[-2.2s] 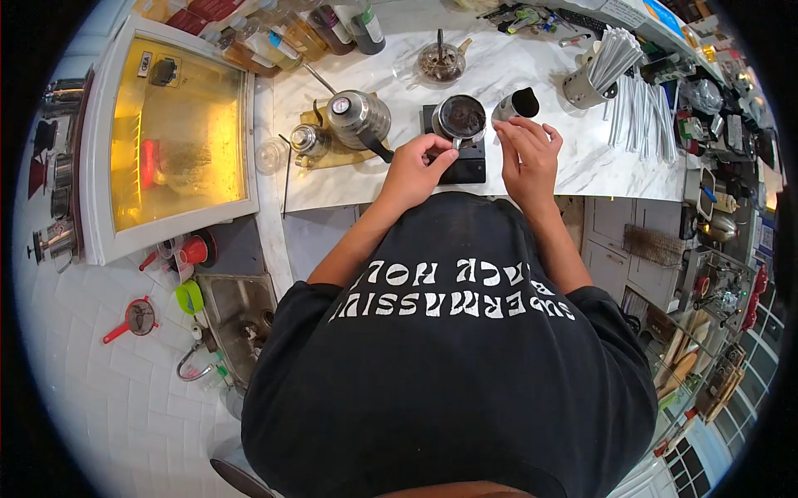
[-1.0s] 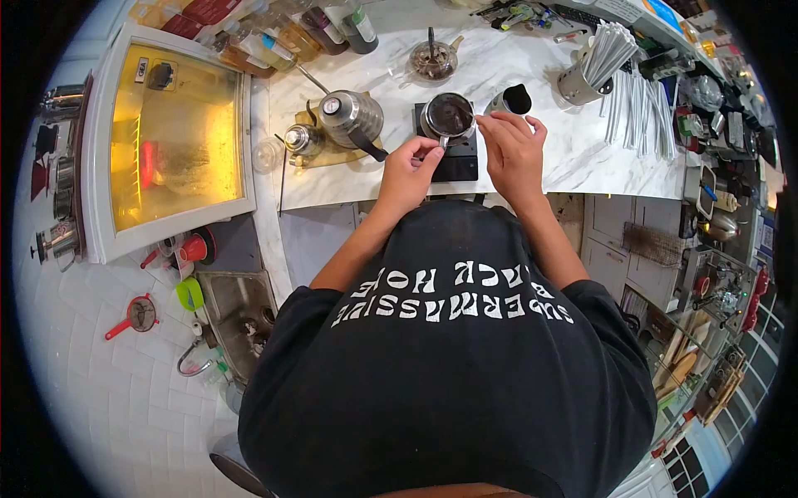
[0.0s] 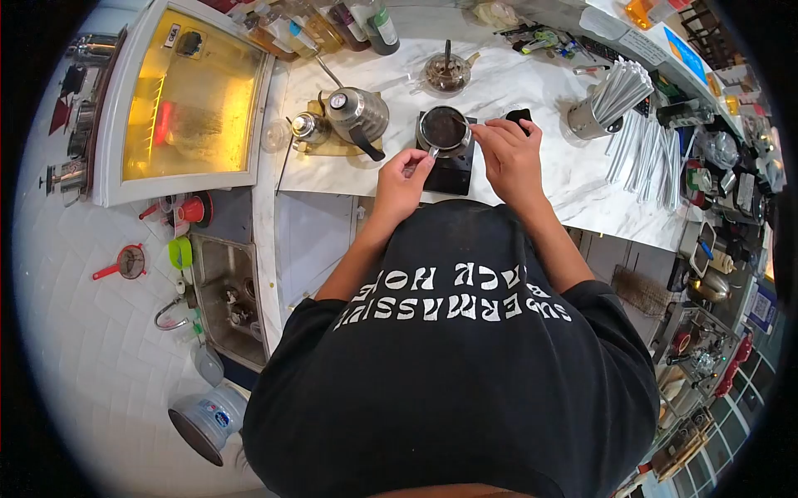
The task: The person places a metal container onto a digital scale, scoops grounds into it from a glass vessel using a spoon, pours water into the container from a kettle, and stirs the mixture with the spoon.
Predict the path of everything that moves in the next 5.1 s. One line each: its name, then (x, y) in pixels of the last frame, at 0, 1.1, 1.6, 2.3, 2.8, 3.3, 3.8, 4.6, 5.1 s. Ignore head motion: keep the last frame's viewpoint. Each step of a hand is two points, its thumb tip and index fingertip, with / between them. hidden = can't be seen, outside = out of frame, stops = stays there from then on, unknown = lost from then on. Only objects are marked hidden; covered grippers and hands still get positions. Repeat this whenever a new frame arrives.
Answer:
right hand: (482, 141)/(475, 130) (486, 136)/(479, 127) (486, 135)/(477, 125) (476, 135)/(467, 124) (480, 132)/(475, 123) (466, 127)/(464, 117) (464, 133)/(460, 124) (473, 135)/(467, 125) (475, 136)/(468, 125)

